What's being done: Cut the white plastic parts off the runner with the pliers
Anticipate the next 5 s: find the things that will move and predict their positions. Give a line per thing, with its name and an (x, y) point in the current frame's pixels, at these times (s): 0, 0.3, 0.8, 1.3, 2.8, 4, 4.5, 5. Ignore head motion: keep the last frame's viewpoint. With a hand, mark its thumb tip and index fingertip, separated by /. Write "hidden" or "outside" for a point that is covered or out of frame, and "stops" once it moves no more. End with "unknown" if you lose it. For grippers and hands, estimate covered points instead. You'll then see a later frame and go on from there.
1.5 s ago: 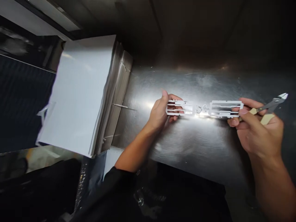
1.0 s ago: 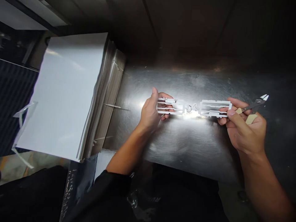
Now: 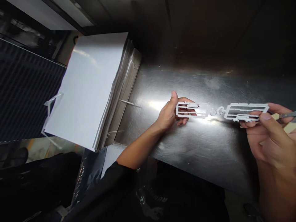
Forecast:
cutting pliers with cream handles: (286, 117) (287, 120) (284, 118) (283, 118) (285, 116) (277, 117) (223, 146) (264, 124)
white plastic runner with molded frames: (219, 112) (222, 110) (220, 107) (219, 107) (209, 105) (207, 98) (195, 111) (204, 133)
left hand: (175, 87)/(194, 109) (190, 94)/(193, 99) (182, 90)/(192, 95) (181, 90)/(191, 95) (173, 85)/(185, 90) (165, 78)/(183, 86) (199, 107)/(196, 94) (204, 132)/(208, 123)
right hand: (258, 116)/(268, 107) (285, 120)/(284, 114) (256, 114)/(273, 103) (259, 118)/(271, 103) (259, 118)/(259, 104) (242, 119)/(250, 107) (204, 145)/(203, 138) (233, 135)/(236, 115)

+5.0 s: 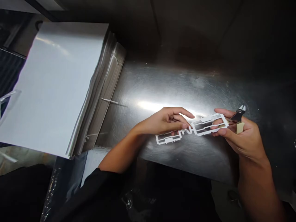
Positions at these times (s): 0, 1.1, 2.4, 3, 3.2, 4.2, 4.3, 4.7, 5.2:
cutting pliers with cream handles: (239, 117) (263, 115) (257, 115) (257, 115) (257, 114) (260, 112) (263, 113) (271, 123) (205, 120)
white plastic runner with molded frames: (190, 129) (200, 103) (206, 104) (205, 103) (206, 102) (201, 101) (201, 103) (206, 111) (211, 103)
left hand: (189, 127)/(194, 119) (155, 74)/(173, 91) (159, 86)/(181, 94) (162, 85)/(181, 90) (162, 85)/(181, 92) (165, 81)/(177, 94) (167, 83)/(177, 97) (179, 105)/(183, 99) (184, 106)/(183, 94)
right hand: (215, 129)/(217, 111) (238, 119)/(249, 99) (232, 117)/(248, 97) (244, 114)/(243, 98) (253, 113)/(241, 100) (228, 112)/(244, 99) (228, 112)/(244, 103) (239, 110)/(253, 109) (206, 124)/(197, 122)

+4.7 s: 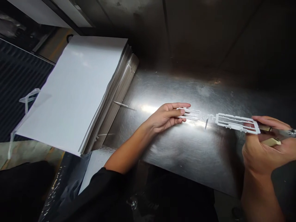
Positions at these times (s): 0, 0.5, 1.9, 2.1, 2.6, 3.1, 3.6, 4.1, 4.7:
cutting pliers with cream handles: (277, 134) (210, 128) (213, 127) (213, 128) (226, 130) (219, 101) (242, 121) (231, 131) (213, 124)
white plastic runner with molded frames: (212, 118) (218, 112) (220, 120) (221, 121) (211, 93) (210, 92) (209, 111) (206, 122) (201, 112)
white rectangular plastic frame: hidden hidden hidden hidden (194, 117) (184, 113) (175, 130) (177, 136) (178, 130)
left hand: (186, 112)/(190, 106) (191, 113)/(191, 102) (195, 122)/(198, 110) (195, 123)/(198, 111) (193, 119)/(193, 107) (188, 108)/(184, 108) (193, 112)/(190, 105) (196, 120)/(191, 119) (189, 111)/(186, 110)
right hand: (245, 120)/(258, 119) (212, 132)/(203, 129) (214, 129)/(206, 135) (212, 131)/(208, 134) (213, 126)/(216, 122) (208, 104)/(216, 102) (229, 119)/(227, 115) (220, 127)/(214, 123) (213, 129)/(215, 113)

